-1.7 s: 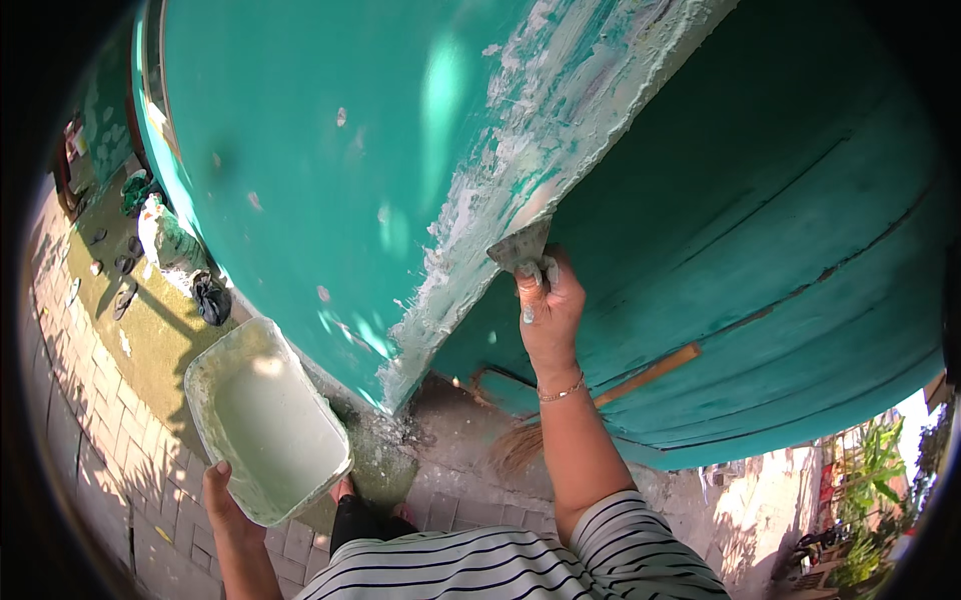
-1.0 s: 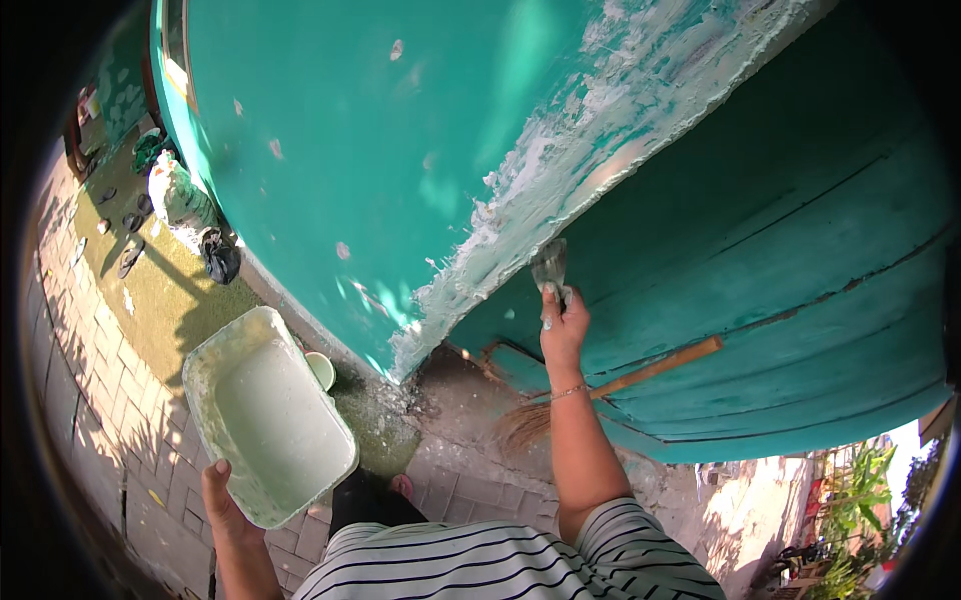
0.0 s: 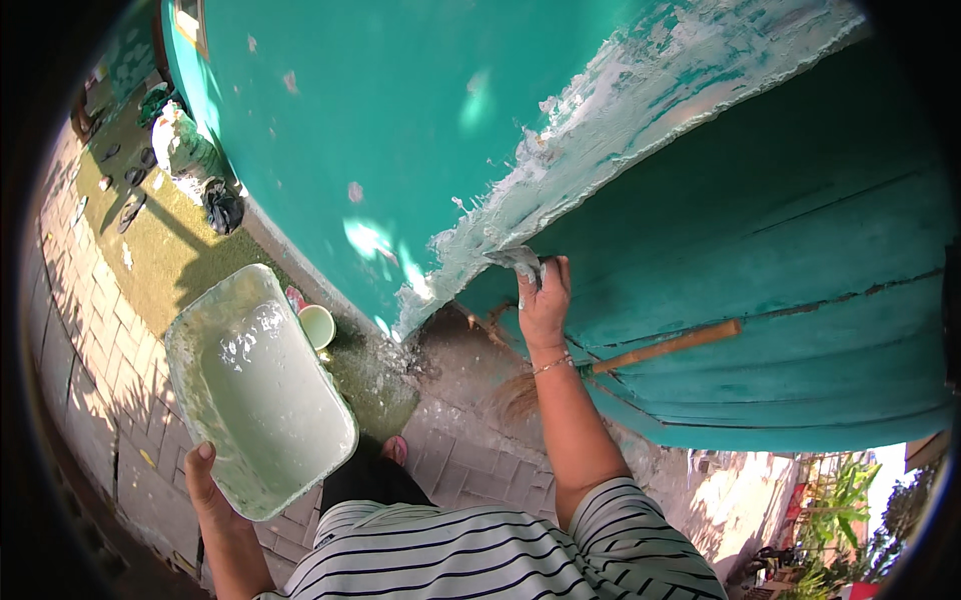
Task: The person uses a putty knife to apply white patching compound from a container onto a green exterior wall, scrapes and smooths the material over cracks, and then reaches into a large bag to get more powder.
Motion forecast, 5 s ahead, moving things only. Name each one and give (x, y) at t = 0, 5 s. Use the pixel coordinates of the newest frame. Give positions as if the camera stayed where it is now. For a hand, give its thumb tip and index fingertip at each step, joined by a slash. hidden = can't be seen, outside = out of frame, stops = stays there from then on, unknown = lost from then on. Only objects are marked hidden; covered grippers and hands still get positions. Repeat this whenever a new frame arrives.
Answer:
metal putty knife: (520, 261) (459, 324)
white rectangular plastic tray: (261, 391) (286, 372)
left hand: (202, 444)/(226, 407) (243, 396)/(260, 375)
right hand: (516, 272)/(532, 259) (486, 346)/(482, 329)

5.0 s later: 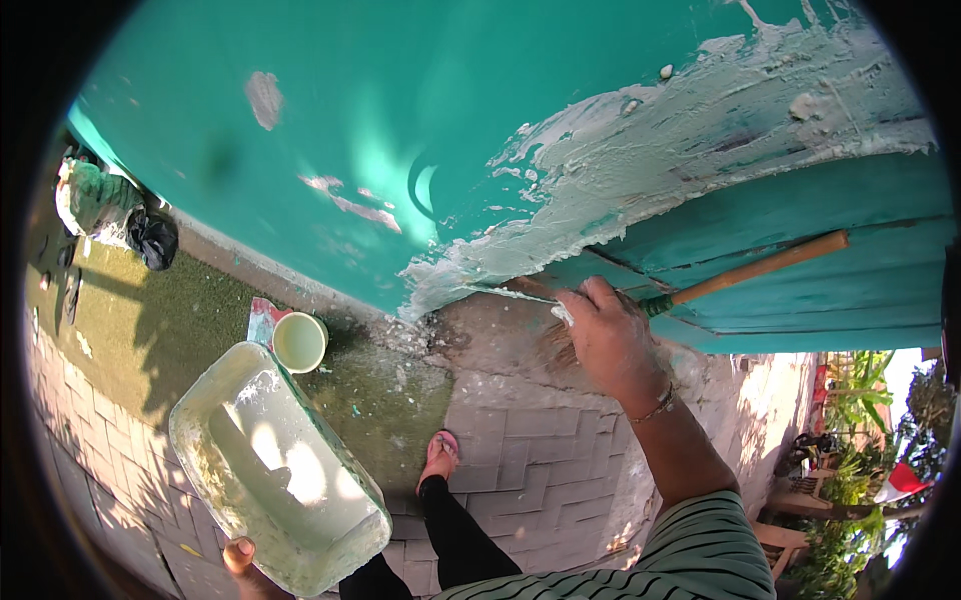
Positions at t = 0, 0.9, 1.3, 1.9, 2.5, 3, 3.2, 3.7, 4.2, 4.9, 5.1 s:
metal putty knife: (522, 297) (759, 229) (520, 296) (767, 230) (627, 235) (925, 269) (855, 195) (663, 292) (616, 282) (699, 247) (758, 164)
white rectangular plastic tray: (279, 465) (208, 501) (201, 484) (202, 474) (215, 469) (210, 490) (209, 487) (259, 514) (290, 536) (277, 559) (266, 560)
left hand: (240, 542)/(247, 481) (180, 577)/(191, 515) (166, 563)/(172, 500) (163, 562)/(169, 483) (170, 551)/(178, 485) (175, 571)/(181, 495) (171, 559)/(183, 489) (225, 588)/(229, 507) outside/(259, 526) outside/(241, 550) outside/(234, 554)
right hand: (575, 321)/(564, 296) (771, 281)/(781, 237) (571, 320)/(557, 297) (797, 269)/(820, 225) (638, 253)/(631, 263) unknown

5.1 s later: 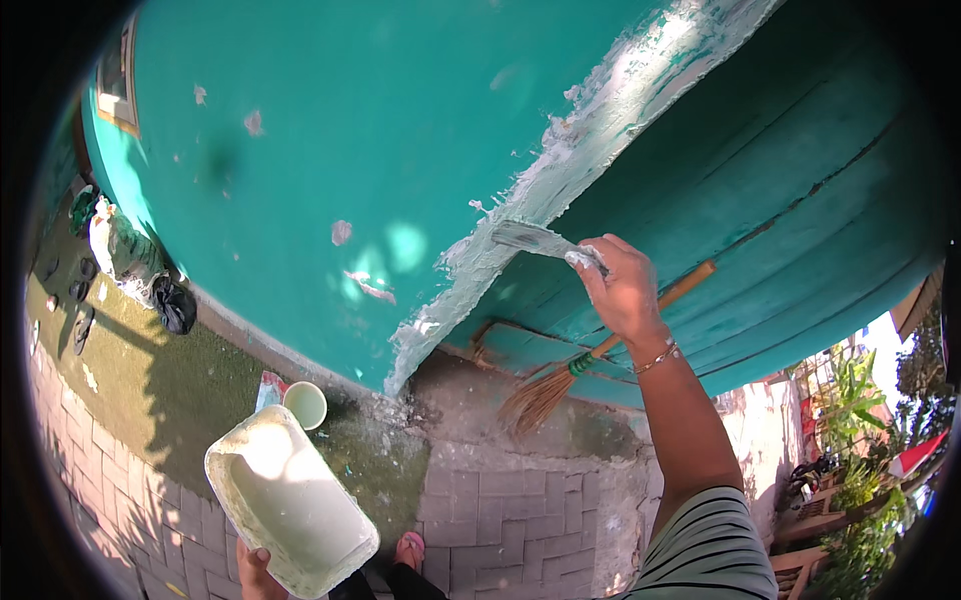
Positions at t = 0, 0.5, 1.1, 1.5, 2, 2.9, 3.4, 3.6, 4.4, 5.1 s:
metal putty knife: (547, 243) (656, 126) hidden (720, 56) hidden outside hidden (558, 312) (601, 465) (317, 524)
white rectangular plastic tray: (291, 499) (281, 499) (247, 496) (232, 470) (222, 443) (219, 445) (313, 509) (378, 470) (430, 501) (270, 548)
left hand: (261, 552)/(261, 505) (250, 565)/(253, 501) (223, 575)/(220, 509) (216, 555)/(215, 500) (206, 538)/(215, 486) (203, 538)/(211, 486) (276, 581)/(276, 494) (318, 532)/(331, 466) (387, 563)/(380, 487) (251, 599)/(229, 529)
right hand: (579, 261)/(583, 250) (691, 160)/(698, 156) unknown

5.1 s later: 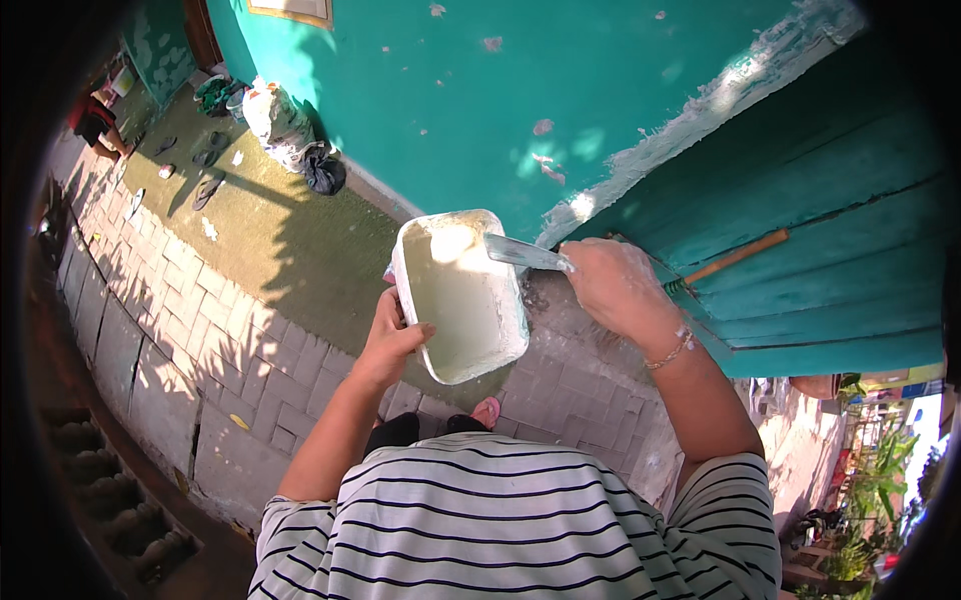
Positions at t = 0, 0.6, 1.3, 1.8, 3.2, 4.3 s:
metal putty knife: (533, 256) (437, 305) (400, 263) (417, 234) (360, 205) (305, 236)
white rectangular plastic tray: (459, 295) (364, 282) (365, 254) (375, 220) (327, 140) (302, 192)
left hand: (429, 328)/(417, 288) (359, 311)/(358, 290) (353, 289)/(362, 270) (356, 250)/(377, 237) (305, 173)/(337, 160) (283, 197)/(303, 202)
right hand: (576, 267)/(580, 271) (446, 321)/(451, 321) (405, 263)/(409, 262) (425, 230)/(431, 226) (338, 182)/(347, 174) (297, 219)/(298, 220)

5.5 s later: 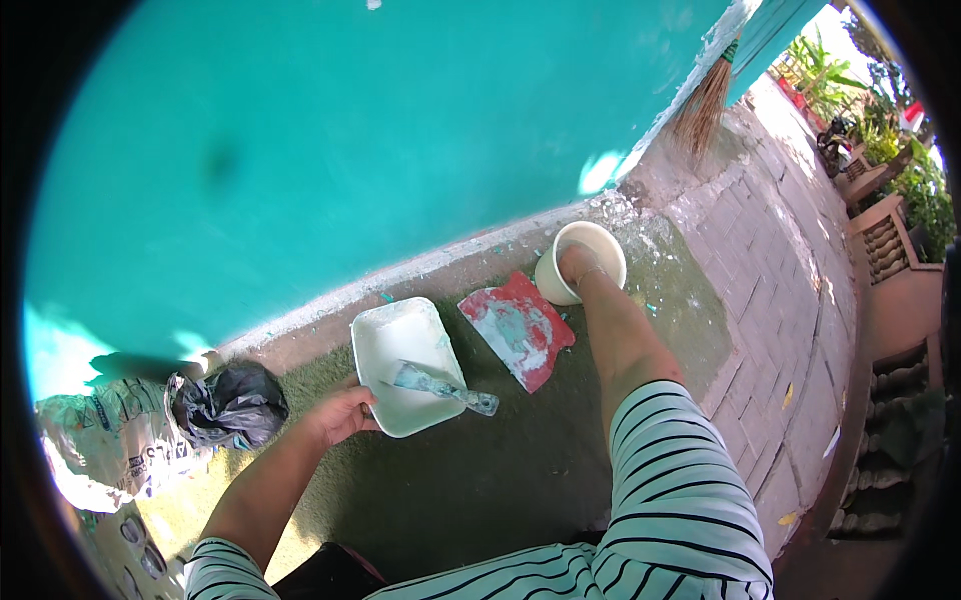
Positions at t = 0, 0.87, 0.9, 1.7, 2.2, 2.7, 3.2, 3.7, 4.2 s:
white rectangular plastic tray: (407, 366) (428, 350) (427, 351) (420, 355) stops
left hand: (376, 399)/(386, 378) (411, 382)/(404, 363) (411, 382)/(404, 363) (281, 504)/(253, 455) (262, 504)/(249, 478) (277, 507)/(273, 482) (262, 494)/(263, 467) (272, 475)/(269, 445) (160, 430)/(159, 420)
right hand: (562, 272)/(561, 268) (557, 276)/(559, 273) (557, 275)/(559, 271) (549, 274)/(551, 273) (549, 266)/(551, 269) (537, 228)/(534, 236) (403, 305)/(426, 311) (401, 347)/(419, 337) (432, 367)/(441, 361)

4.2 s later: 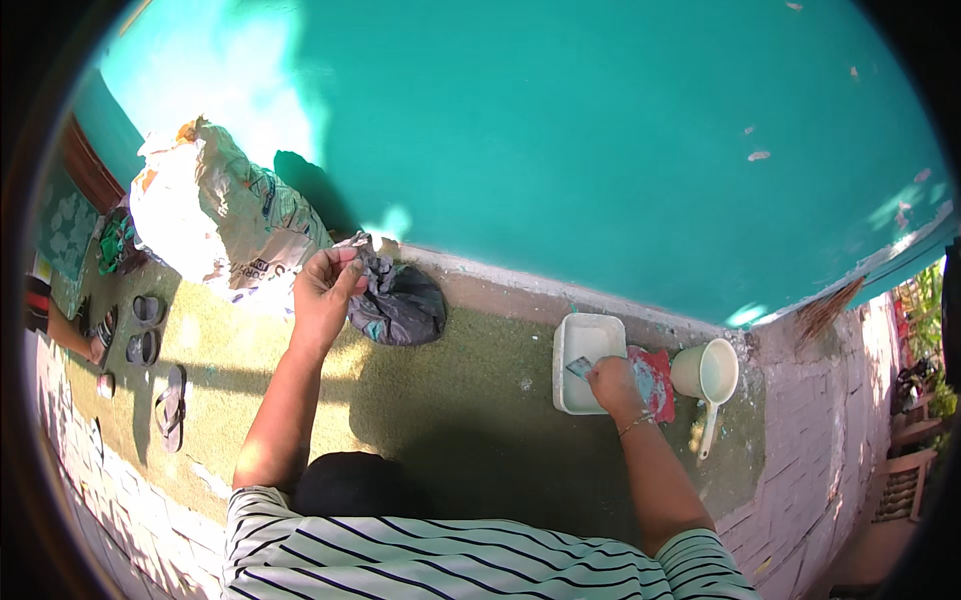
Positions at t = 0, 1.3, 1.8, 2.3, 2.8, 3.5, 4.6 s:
black plastic bag: (396, 301) (391, 301) (392, 297) (379, 295) (379, 295) (379, 295) (393, 280)
large white powder sack: (225, 210) (225, 210) (225, 210) (225, 210) (247, 215) (228, 223) (228, 223)
left hand: (357, 262)/(355, 254) (372, 313)/(350, 309) (371, 299)/(371, 302) (172, 193)/(143, 186) (295, 239)/(296, 230) (121, 275)/(126, 278) (385, 296)/(358, 278)
right hand: (588, 377)/(597, 376) (607, 368)/(611, 353) (582, 370)/(591, 335) (593, 385)/(603, 358) (588, 380)/(596, 352) (484, 337)/(492, 308) (459, 293)/(463, 292)

